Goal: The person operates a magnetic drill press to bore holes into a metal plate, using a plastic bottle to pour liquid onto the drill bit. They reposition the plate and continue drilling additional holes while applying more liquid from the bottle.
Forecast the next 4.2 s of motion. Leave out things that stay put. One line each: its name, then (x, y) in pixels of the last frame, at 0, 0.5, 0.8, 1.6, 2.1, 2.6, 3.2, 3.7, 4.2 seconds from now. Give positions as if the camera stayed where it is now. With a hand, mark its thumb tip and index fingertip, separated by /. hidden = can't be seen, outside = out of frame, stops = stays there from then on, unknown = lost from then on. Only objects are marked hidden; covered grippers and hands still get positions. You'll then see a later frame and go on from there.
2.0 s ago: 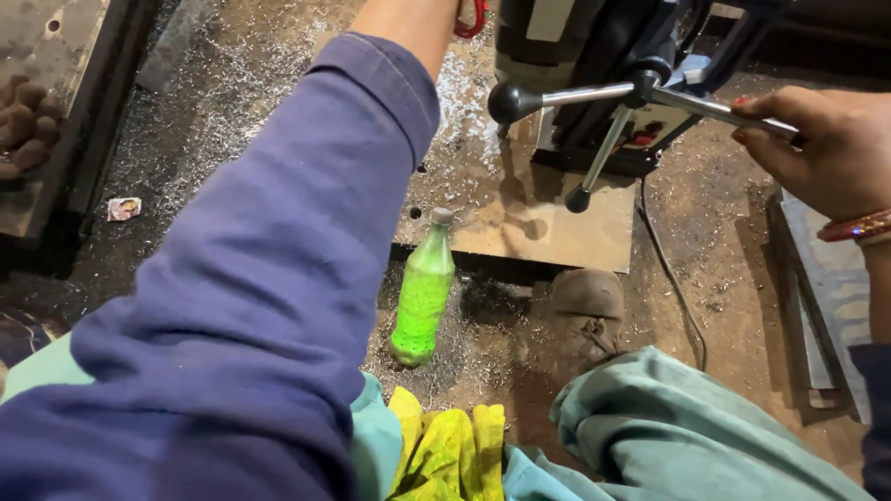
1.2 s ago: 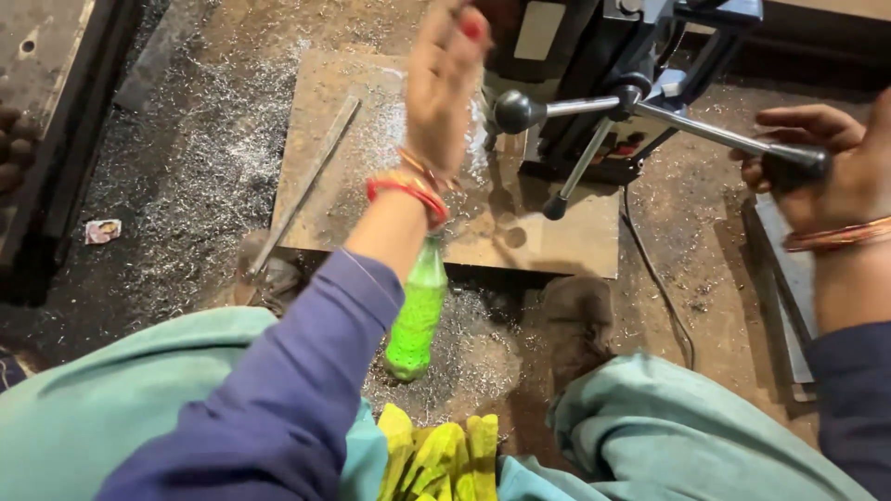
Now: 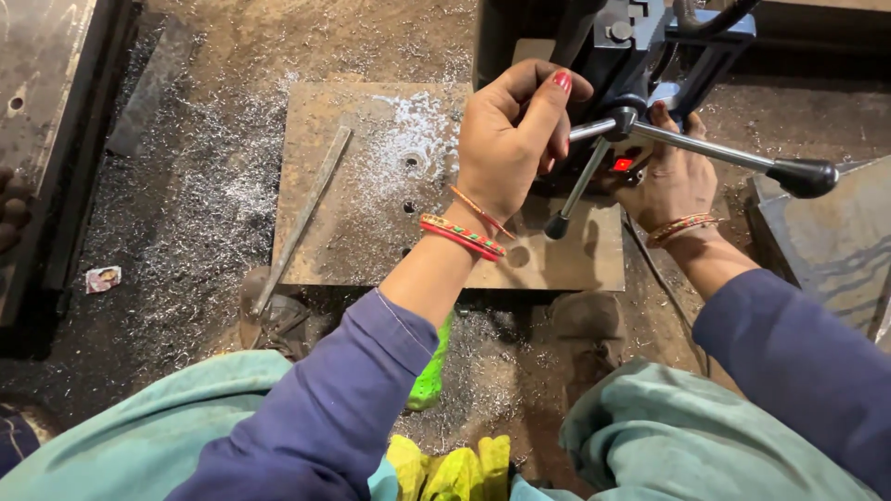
three-spoke drill feed handle: (622, 122) (623, 115) (631, 118) (640, 120) (630, 119) (636, 124) (632, 127) (637, 120) (642, 119)
left hand: (562, 78)/(583, 98) (585, 63)/(598, 90) (591, 65)/(603, 90) (554, 146)/(526, 152) (547, 156)/(519, 158) (667, 66)/(669, 93) (611, 53)/(599, 90) (557, 161)/(516, 171) (563, 162)/(527, 184)
right hand: (607, 182)/(661, 101) (607, 174)/(643, 104) (617, 179)/(671, 105) (738, 125)/(765, 139) (721, 153)/(752, 142) (610, 213)/(615, 236) (700, 197)/(723, 201) (745, 148)/(772, 143) (740, 136)/(750, 140)

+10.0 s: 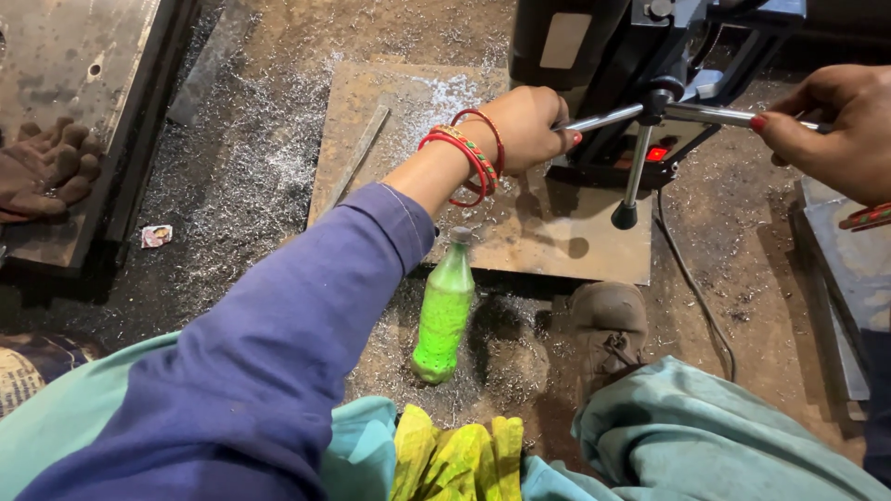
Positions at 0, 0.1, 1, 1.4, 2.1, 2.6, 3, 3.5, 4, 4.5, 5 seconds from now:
green plastic bottle: (444, 309) (444, 309) (444, 309) (444, 309) (444, 309) (446, 310) (455, 305) (486, 273) (495, 266) stops
left hand: (576, 142)/(556, 144) (577, 141)/(558, 142) (578, 140)/(559, 139) (576, 141)/(557, 142) (573, 130)/(556, 122) (561, 131)/(547, 126) stops
right hand: (766, 124)/(786, 127) (766, 123)/(786, 126) (764, 122)/(787, 122) (762, 122)/(787, 123) (592, 298)/(579, 252) (426, 324)/(458, 310) (429, 326)/(453, 308) (464, 284)/(492, 284) (480, 275)/(508, 277) stops

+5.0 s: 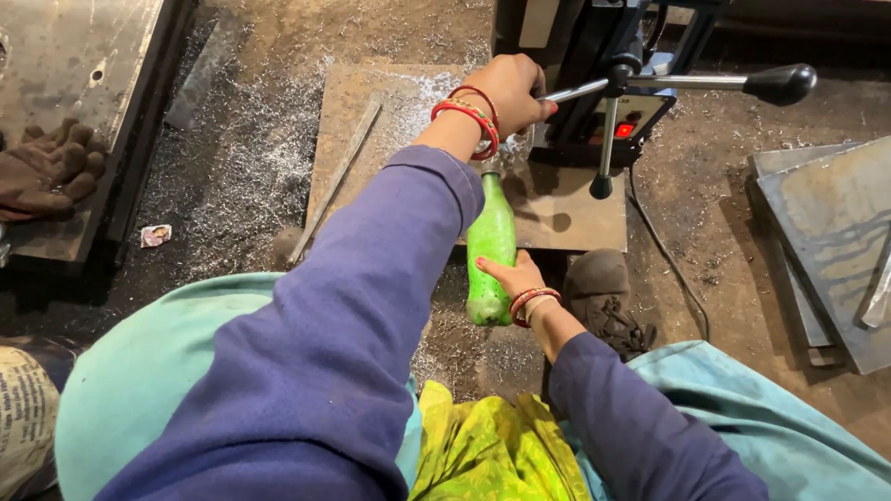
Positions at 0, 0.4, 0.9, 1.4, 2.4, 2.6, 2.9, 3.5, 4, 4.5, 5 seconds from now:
green plastic bottle: (491, 246) (487, 251) (479, 274) (489, 276) stops
right hand: (479, 260)/(499, 259) (471, 277)/(501, 267) (464, 302)/(490, 287) (495, 334)/(503, 313) (649, 439)/(659, 445) (653, 448)/(663, 449) (612, 443)/(628, 440) (552, 425)/(579, 417) (538, 394)/(571, 383) (535, 389)/(576, 370) (711, 84)/(743, 95)

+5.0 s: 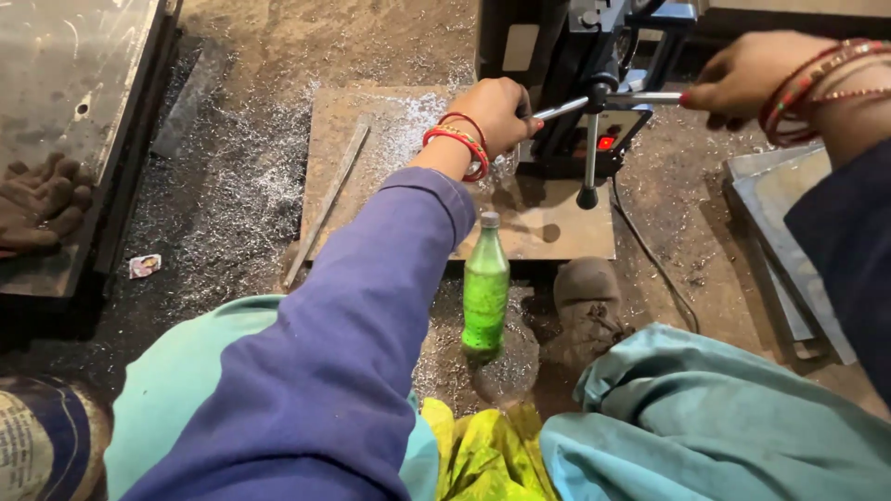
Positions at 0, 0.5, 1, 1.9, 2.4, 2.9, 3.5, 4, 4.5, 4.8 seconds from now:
left hand: (541, 128)/(523, 125) (543, 126)/(526, 124) (546, 126)/(529, 126) (546, 125)/(529, 125) (549, 124)/(529, 122) (703, 62)/(692, 60) (528, 116)/(514, 118) (545, 119)/(520, 129) unknown
right hand: (683, 97)/(713, 107) (687, 91)/(686, 119) (689, 95)/(691, 120) (689, 98)/(692, 122) (688, 78)/(716, 125) (650, 127)/(636, 179) (694, 98)/(725, 125) (690, 99)/(700, 120) stops

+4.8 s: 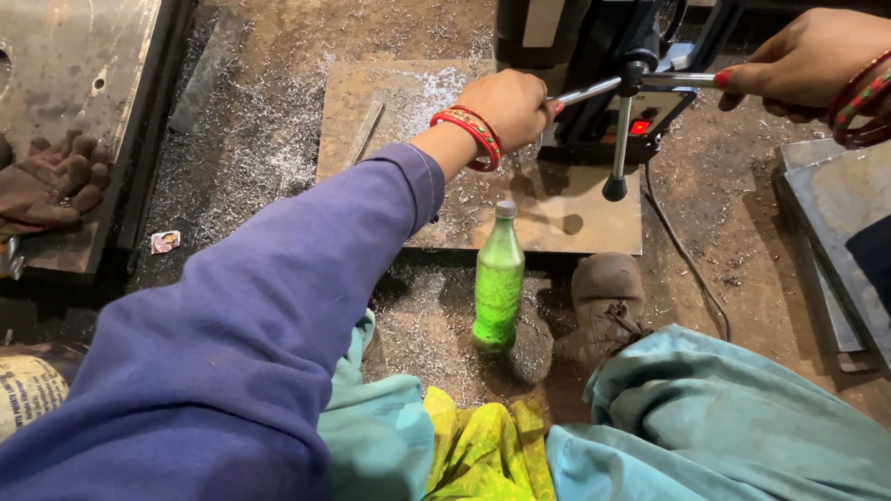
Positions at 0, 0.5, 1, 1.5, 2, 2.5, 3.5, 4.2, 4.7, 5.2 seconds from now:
left hand: (559, 106)/(530, 118) (558, 105)/(532, 117) (558, 105)/(531, 117) (555, 112)/(529, 118) (524, 78)/(497, 76) (515, 91)/(484, 24) (524, 91)/(503, 23) (522, 92)/(496, 21) (522, 92)/(496, 22) (520, 92)/(483, 20)

